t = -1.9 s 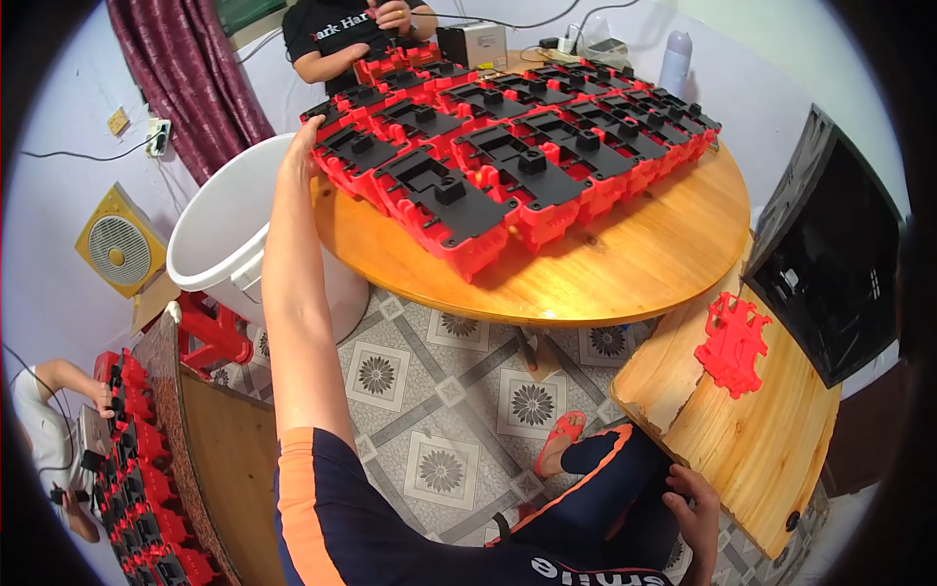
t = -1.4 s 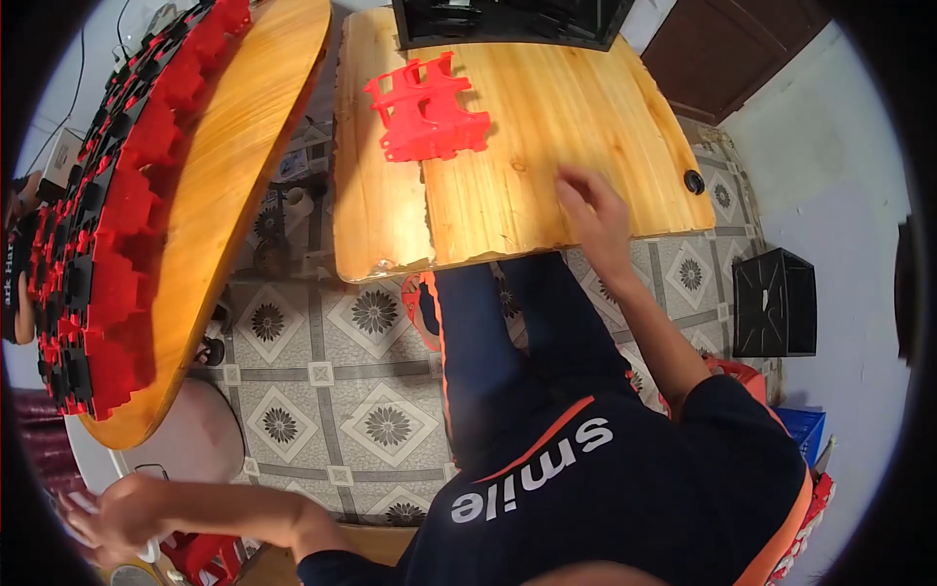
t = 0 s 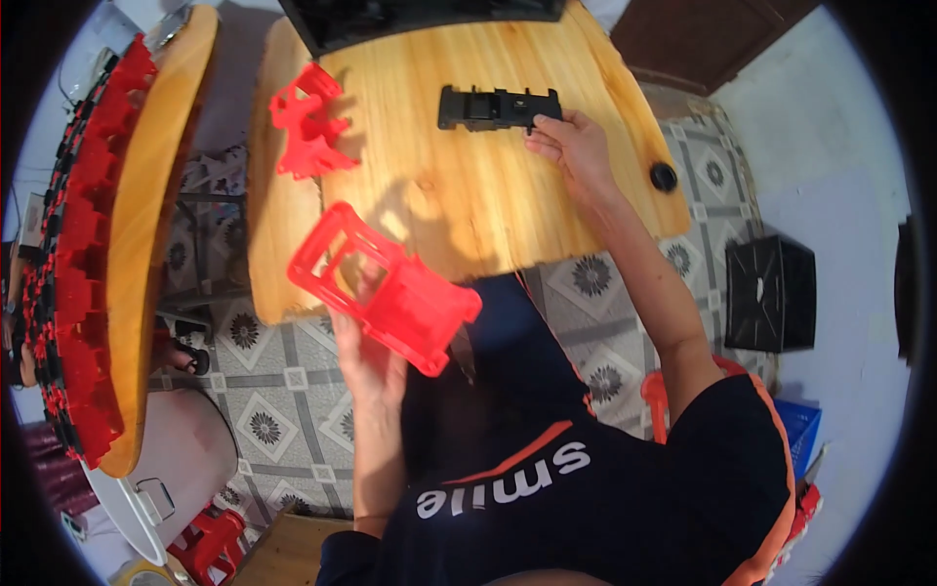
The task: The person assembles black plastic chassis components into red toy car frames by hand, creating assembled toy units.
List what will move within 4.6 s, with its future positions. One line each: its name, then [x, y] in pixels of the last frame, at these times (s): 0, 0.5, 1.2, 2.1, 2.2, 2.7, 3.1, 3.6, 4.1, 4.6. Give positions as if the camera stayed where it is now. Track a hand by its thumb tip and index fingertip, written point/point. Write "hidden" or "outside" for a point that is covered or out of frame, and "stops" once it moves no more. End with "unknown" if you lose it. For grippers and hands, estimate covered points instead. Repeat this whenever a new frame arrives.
red toy car frame: [387, 290] [397, 306] [388, 307] [342, 291] [192, 417] outside stops
black plastic chassis: [499, 108] [494, 143] [416, 300] [327, 534] [226, 559] outside hidden hidden hidden hidden
red toy car frame: [310, 125] [310, 125] [310, 125] [310, 125] [310, 125] [310, 125] [310, 125] [312, 124] [335, 223] [340, 261]
left hand: [341, 310]/[340, 265] [359, 314]/[334, 265] [383, 309]/[354, 243] [406, 409]/[279, 397] [282, 460]/[203, 488] outside outside [273, 197]/[228, 195] [339, 252]/[316, 223] [284, 277]/[323, 239]
right hand: [545, 107]/[546, 107] [508, 157]/[502, 132] [469, 324]/[441, 313] [330, 346]/[282, 239] [313, 409]/[245, 256] [416, 334]/[403, 321] [431, 338]/[419, 324] [329, 191]/[326, 172] [387, 31]/[383, 18] [485, 154]/[475, 123]

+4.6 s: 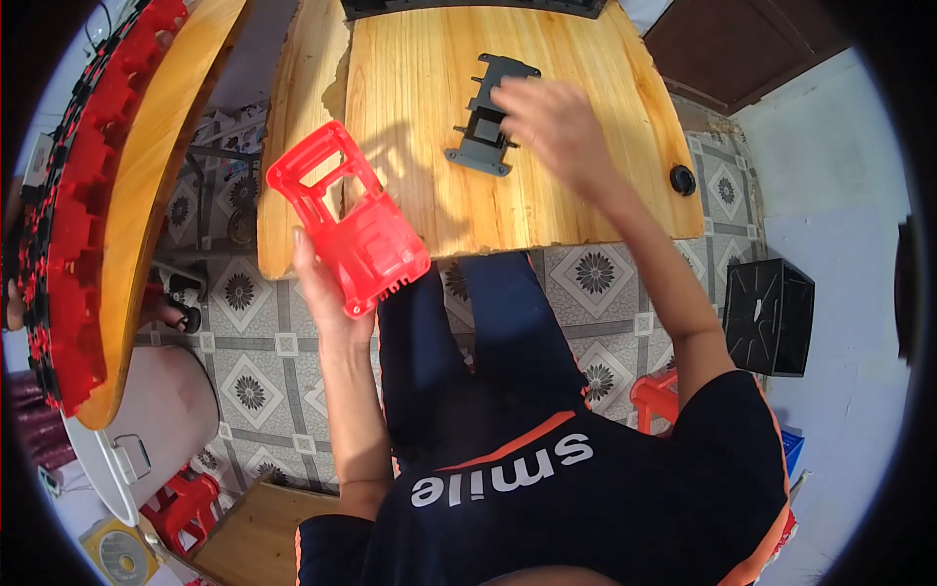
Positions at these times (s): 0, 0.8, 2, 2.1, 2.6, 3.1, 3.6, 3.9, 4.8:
red toy car frame: [348, 220] [367, 254] [136, 538] [144, 568] outside hidden hidden hidden hidden
black plastic chassis: [492, 114] [401, 226] [120, 529] [132, 563] hidden hidden hidden hidden hidden
left hand: [289, 231]/[332, 197] [377, 254]/[306, 210] [131, 531]/[131, 539] [134, 562]/[142, 564] [164, 578]/[164, 568] [85, 472]/[73, 464] [527, 196]/[579, 122] [510, 199]/[557, 122] [708, 143]/[669, 139]
right hand: [508, 129]/[500, 97] [425, 256]/[440, 231] [291, 410]/[255, 352] [329, 370]/[298, 349] [449, 307]/[434, 291] [538, 306]/[539, 286] [594, 334]/[593, 315] [658, 357]/[650, 335] [667, 114]/[662, 117]

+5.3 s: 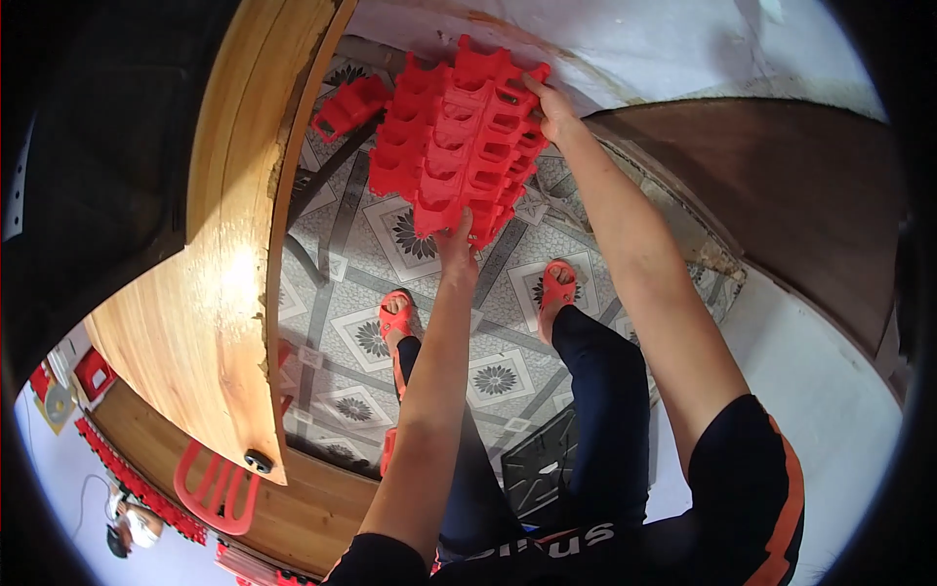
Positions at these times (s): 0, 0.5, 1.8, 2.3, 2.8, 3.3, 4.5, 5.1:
stack of red toy car frames: [477, 144] [474, 360] [86, 277] stops
stack of red toy car frames: hidden hidden [489, 180] [495, 166] [443, 544] [161, 443] [128, 358] [119, 351]
left hand: [466, 209]/[444, 207] [439, 456]/[408, 431] [353, 477]/[334, 451] [492, 207]/[459, 207] [425, 540]/[365, 493] [106, 399]/[113, 386] [140, 386]/[96, 366] [110, 464]/[95, 387]
right hand: [520, 75]/[521, 78] [596, 262]/[595, 215] [383, 292]/[382, 285] [543, 146]/[537, 114] [605, 456]/[585, 399] [179, 387]/[191, 387] [183, 388]/[192, 384] [127, 472]/[121, 463]

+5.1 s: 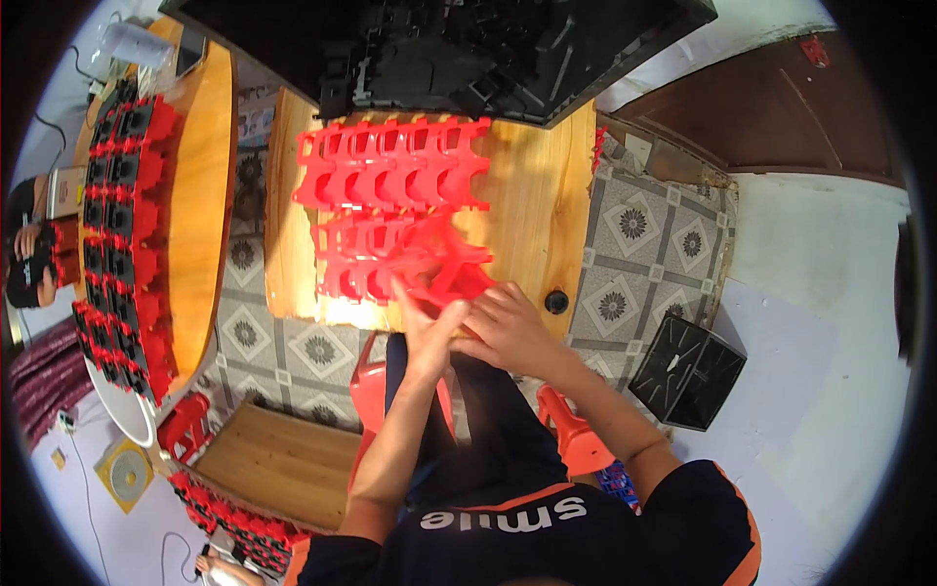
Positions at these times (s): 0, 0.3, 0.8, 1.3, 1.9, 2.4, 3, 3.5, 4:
red toy car frame: [439, 267] [365, 268] [252, 224] [283, 265] [355, 257] [362, 249] [356, 266] [359, 240] [213, 299]
black plastic chassis: hidden hidden hidden [531, 212] [557, 238] [389, 230] [371, 249] [383, 246] [240, 281]
left hand: [460, 300]/[395, 262] [333, 278]/[341, 245] [245, 269]/[265, 219] [270, 343]/[284, 303] [304, 336]/[299, 299] [314, 354]/[284, 312] [317, 361]/[284, 318] [313, 357]/[273, 318] [248, 401]/[217, 420]
right hand: [469, 317]/[472, 299] [488, 104]/[498, 81] [540, 85]/[539, 59] [504, 290]/[504, 274] [514, 281]/[507, 265] [344, 358]/[349, 350] [337, 364]/[340, 354] [293, 346]/[284, 325] [248, 428]/[215, 378]

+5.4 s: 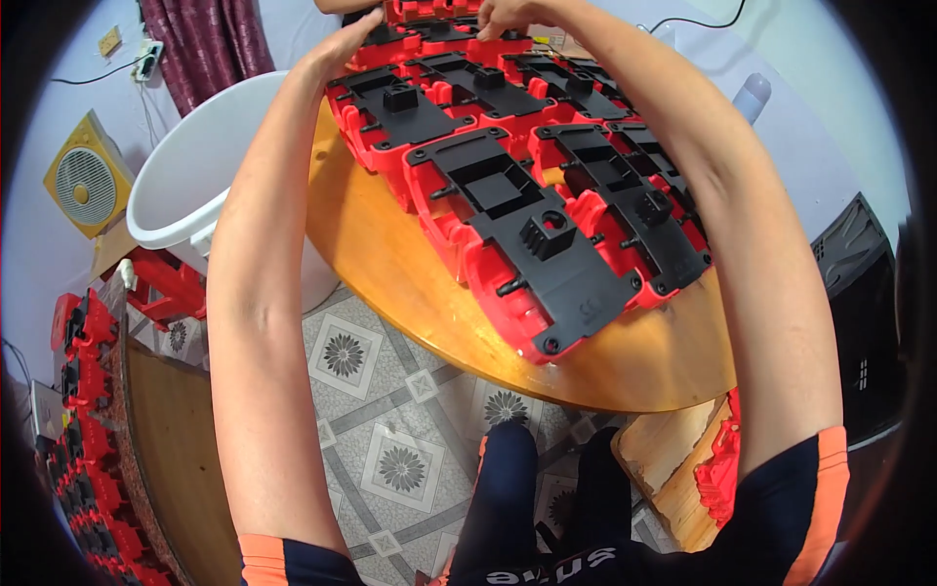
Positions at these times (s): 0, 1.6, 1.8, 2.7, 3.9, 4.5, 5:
red toy car frame: [490, 278] [431, 222] [350, 136] hidden hidden hidden [372, 131]
black plastic chassis: [520, 234] [428, 178] [349, 106] hidden hidden hidden [368, 92]
red toy car frame: hidden hidden hidden [786, 460] [750, 517] [746, 553] [759, 548]
black plastic chassis: hidden hidden hidden hidden [794, 444] [755, 517] [752, 526]
left hand: [369, 12]/[380, 35] [519, 301]/[510, 193] [428, 178]/[390, 90] unknown
right hand: [469, 48]/[467, 37] [782, 504]/[809, 454] [791, 529]/[820, 481] [771, 477]/[773, 470] [792, 457]/[799, 444] [766, 516]/[774, 502] [756, 541]/[758, 536]

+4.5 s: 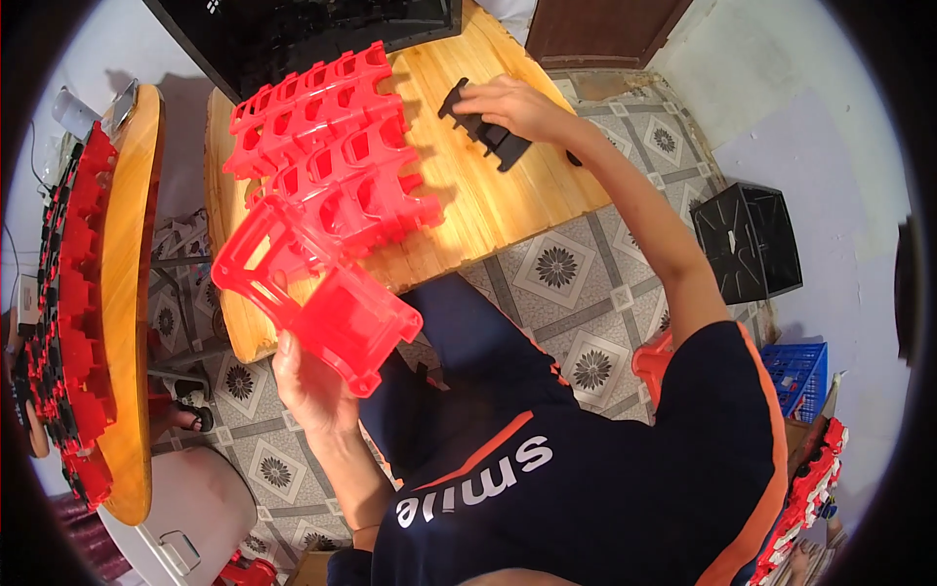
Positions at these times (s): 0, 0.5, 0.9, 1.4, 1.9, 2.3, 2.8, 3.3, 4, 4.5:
red toy car frame: [318, 296] [271, 308] [257, 337] [250, 354] [208, 426] [151, 538] [106, 453] [96, 463] hidden hidden
black plastic chassis: [485, 125] [481, 139] [317, 261] [300, 277] [270, 330] [150, 522] [85, 471] [74, 473] hidden hidden
red toy car frame: hidden hidden hidden hidden hidden hidden hidden [410, 171] [328, 245] [217, 320]
left hand: [274, 334]/[292, 294] [283, 302]/[265, 266] [307, 298]/[260, 263] [312, 308]/[252, 260] [307, 324]/[214, 297] [159, 482]/[133, 477] [78, 460]/[75, 452] [312, 259]/[258, 221] [335, 266]/[285, 241] [243, 258]/[247, 230]
right hand: [489, 108]/[467, 95] [498, 143]/[498, 136] [347, 287]/[367, 255] [321, 263]/[316, 222] [216, 302]/[195, 265] [231, 462]/[161, 317] [306, 323]/[280, 289] [427, 176]/[438, 151] [388, 18]/[393, 10] outside

